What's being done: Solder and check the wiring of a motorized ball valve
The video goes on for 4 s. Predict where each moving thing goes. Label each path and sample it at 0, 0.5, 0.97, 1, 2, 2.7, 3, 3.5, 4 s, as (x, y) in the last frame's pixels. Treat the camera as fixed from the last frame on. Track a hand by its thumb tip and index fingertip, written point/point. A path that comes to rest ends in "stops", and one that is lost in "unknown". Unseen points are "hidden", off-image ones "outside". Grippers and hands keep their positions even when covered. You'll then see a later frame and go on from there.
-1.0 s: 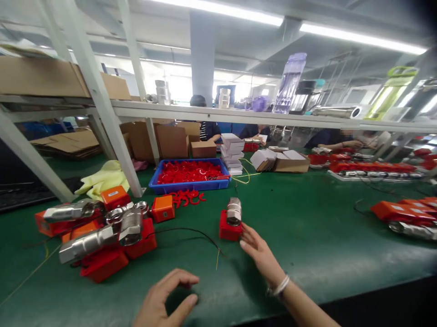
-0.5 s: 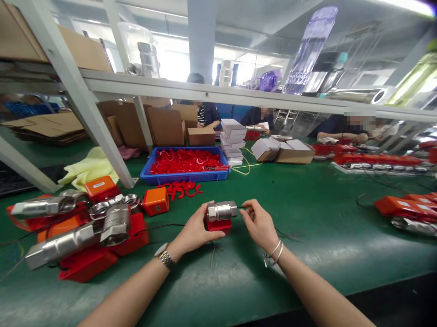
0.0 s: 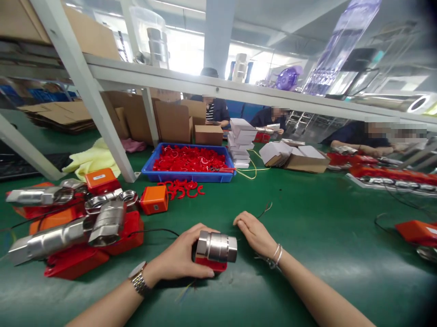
red plastic C-clip: hidden hidden (201, 191) (202, 192) (274, 247) (278, 253) (278, 252) (285, 199) (265, 208)
red plastic C-clip: hidden hidden hidden hidden (172, 285) (167, 289) (166, 288) (171, 275) hidden
left hand: (216, 279)/(220, 237) (206, 280)/(216, 234) (193, 203)/(192, 194) (194, 202)/(192, 194) (176, 267)/(170, 263) (168, 273)/(162, 258) (168, 274)/(164, 266) (194, 209)/(191, 202) (194, 222)/(198, 216)
right hand: (238, 221)/(238, 231) (221, 215)/(224, 219) (197, 193)/(204, 195) (199, 193)/(205, 196) (284, 250)/(288, 263) (277, 265)/(270, 245) (276, 266)/(272, 246) (281, 201)/(279, 203) (260, 211)/(263, 207)

